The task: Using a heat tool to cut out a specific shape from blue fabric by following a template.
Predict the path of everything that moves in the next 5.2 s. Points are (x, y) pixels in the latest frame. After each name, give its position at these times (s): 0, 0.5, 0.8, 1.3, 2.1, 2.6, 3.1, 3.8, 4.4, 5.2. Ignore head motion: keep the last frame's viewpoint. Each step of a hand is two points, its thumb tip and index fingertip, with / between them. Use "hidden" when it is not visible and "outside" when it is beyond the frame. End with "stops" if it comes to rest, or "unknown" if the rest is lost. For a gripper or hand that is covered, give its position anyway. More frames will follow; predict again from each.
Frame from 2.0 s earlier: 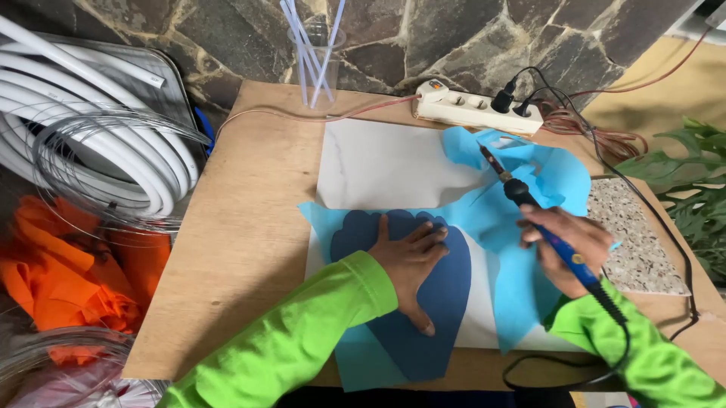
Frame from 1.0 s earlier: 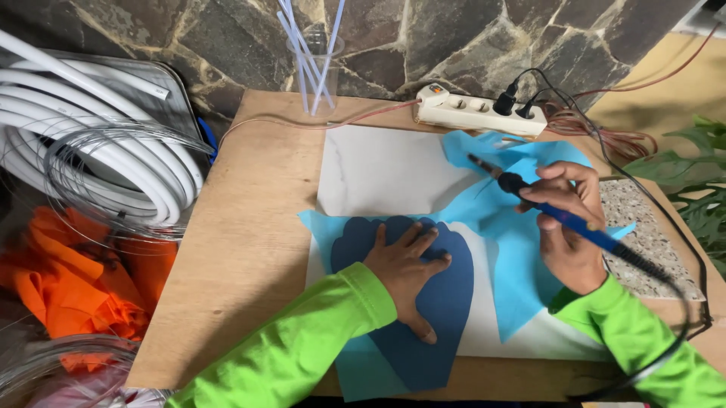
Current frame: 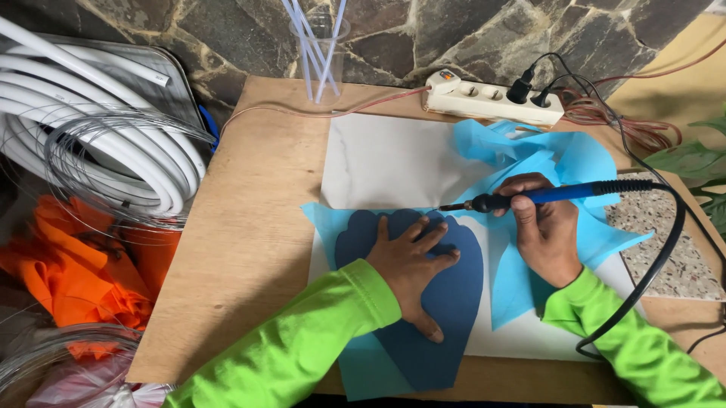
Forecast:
blue soldering iron: (538, 197) (539, 202) (542, 208) (545, 212) (532, 203) (529, 202) (540, 208) (522, 221) (516, 219) (513, 217)
right hand: (520, 197)/(503, 195) (521, 202)/(508, 198) (523, 207)/(511, 203) (527, 213)/(516, 207) (509, 206)/(498, 199) (509, 204)/(499, 198) (517, 210)/(507, 205) (495, 223)/(490, 211) (489, 222)/(482, 210) (486, 221)/(478, 210)

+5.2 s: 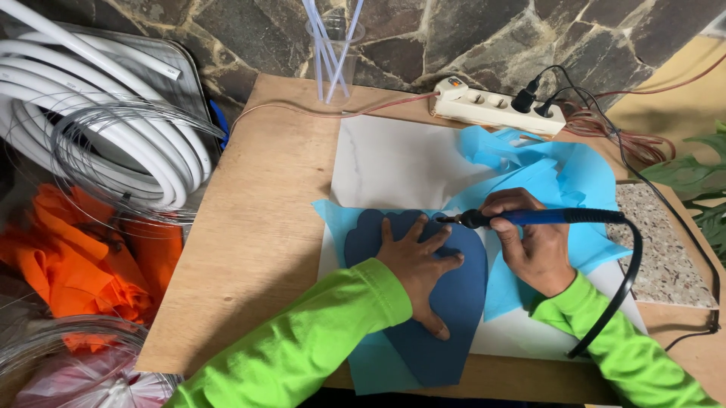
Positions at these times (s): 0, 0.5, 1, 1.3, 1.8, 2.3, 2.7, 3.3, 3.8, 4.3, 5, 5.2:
blue soldering iron: (523, 218) (524, 212) (525, 214) (524, 217) (518, 222) (517, 223) (507, 216) (499, 208) (495, 207) (547, 221) (459, 219) (452, 213)
left hand: (445, 342)/(463, 257) (445, 344)/(462, 256) (445, 342)/(449, 255) stops
right hand: (497, 220)/(488, 210) (498, 215)/(491, 206) (500, 216)/(494, 207) (499, 217)/(493, 208) (491, 223)/(486, 212) (491, 224)/(484, 215) (481, 218)/(475, 208) (474, 212)/(467, 202) (470, 211)/(461, 202) (547, 243)/(517, 214) (475, 228)/(452, 228) (452, 217)/(444, 219)

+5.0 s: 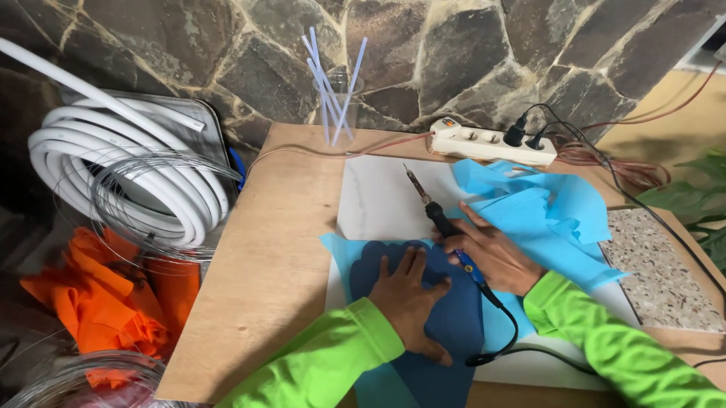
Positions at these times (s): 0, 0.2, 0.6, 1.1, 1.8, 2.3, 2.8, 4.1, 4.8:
blue soldering iron: (456, 246) (448, 240) (501, 233) (522, 237) (512, 236) (517, 240) (523, 245) (449, 235) (530, 181)
light blue fabric: (533, 223) (532, 220) (537, 218) (537, 218) (537, 218) (537, 218) (537, 218) (529, 219) (509, 238)
left hand: (447, 368)/(451, 278) (449, 367)/(451, 277) (449, 367)/(452, 277) (450, 366)/(451, 277) (448, 368)/(450, 276) (448, 368)/(450, 277) (447, 367)/(450, 276) (446, 366)/(451, 276) (448, 368)/(434, 272)
right hand: (473, 254)/(449, 255) (449, 245)/(441, 246) (495, 243)/(471, 217) (511, 240)/(492, 230) (500, 240)/(483, 233) (505, 244)/(488, 236) (511, 250)/(493, 240) (463, 228)/(438, 236) (516, 182)/(504, 173)

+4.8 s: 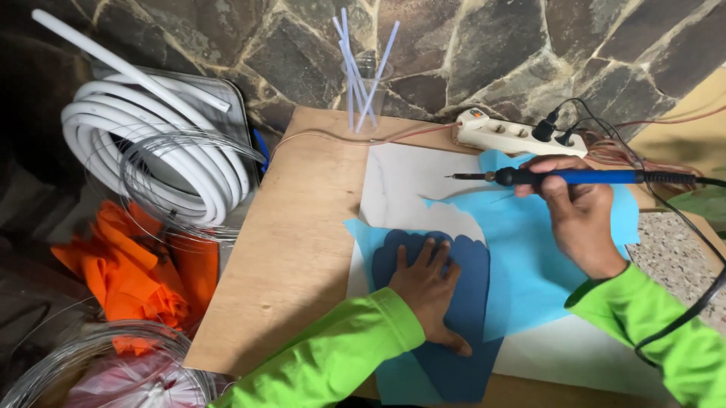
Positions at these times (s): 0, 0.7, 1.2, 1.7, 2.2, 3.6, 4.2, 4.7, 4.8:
blue soldering iron: (565, 177) (526, 190) (523, 193) (523, 195) (506, 201) (501, 202) (507, 204) stops
light blue fabric: (533, 235) (556, 222) stops
right hand: (551, 177)/(537, 168) (506, 188)/(495, 193) (500, 196)/(488, 191) (500, 198)/(491, 193) (488, 208)/(484, 201) (481, 210)/(474, 204) (487, 211)/(480, 205) (490, 207)/(483, 201) (490, 206)/(483, 201)

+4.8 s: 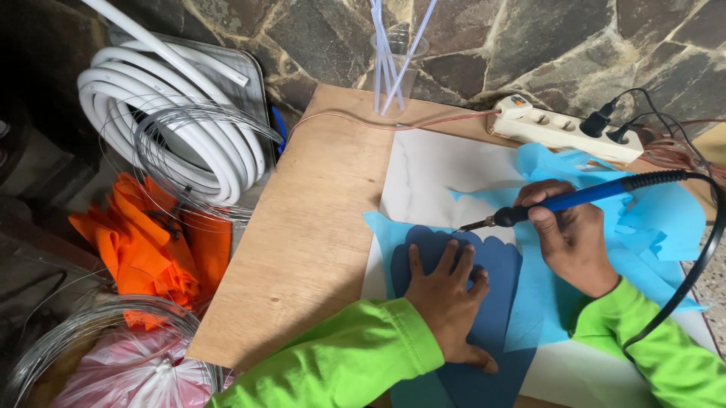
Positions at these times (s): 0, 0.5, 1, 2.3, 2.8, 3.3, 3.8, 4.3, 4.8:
blue soldering iron: (560, 202) (567, 200) (573, 199) (555, 219) (548, 221) (543, 224) (540, 226) (529, 234) (534, 232)
right hand: (536, 208)/(526, 201) (541, 204)/(531, 200) (546, 204)/(538, 198) (525, 226)/(516, 217) (518, 228)/(511, 218) (513, 231)/(506, 220) (509, 236)/(502, 222) (498, 240)/(493, 226) (502, 239)/(498, 226)

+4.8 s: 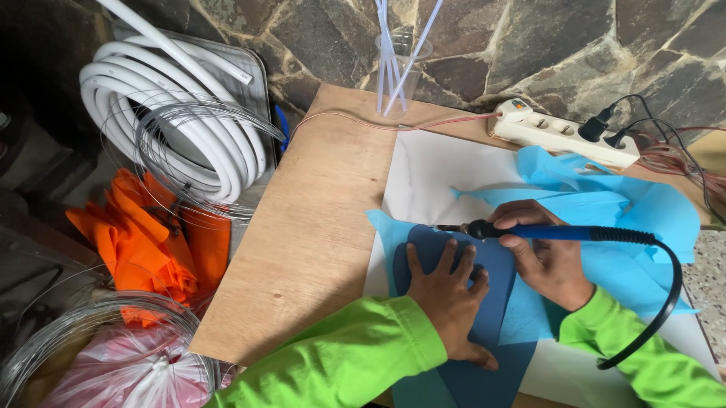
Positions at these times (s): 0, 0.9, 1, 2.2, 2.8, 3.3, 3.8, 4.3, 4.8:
blue soldering iron: (535, 231) (534, 235) (533, 234) (548, 229) (557, 220) (637, 233) (597, 334) (567, 348) (659, 263)
dark blue scalloped template: (462, 315) (462, 315) (462, 315) (462, 315) (462, 315) (462, 315) (481, 331) (492, 342) (506, 346)
left hand: (498, 370)/(482, 272) (497, 370)/(482, 272) (498, 371)/(482, 273) (498, 372)/(482, 273) (499, 371)/(483, 273) (497, 377)/(480, 278) (515, 392)/(491, 291) outside/(511, 295) (549, 404)/(523, 296)
right hand: (505, 238)/(499, 225) (504, 242)/(498, 229) (502, 242)/(497, 229) (518, 239)/(510, 225) (527, 230)/(518, 218) (618, 225)/(598, 210) (582, 328)/(561, 320) (542, 363)/(543, 344) (664, 286)/(608, 229)

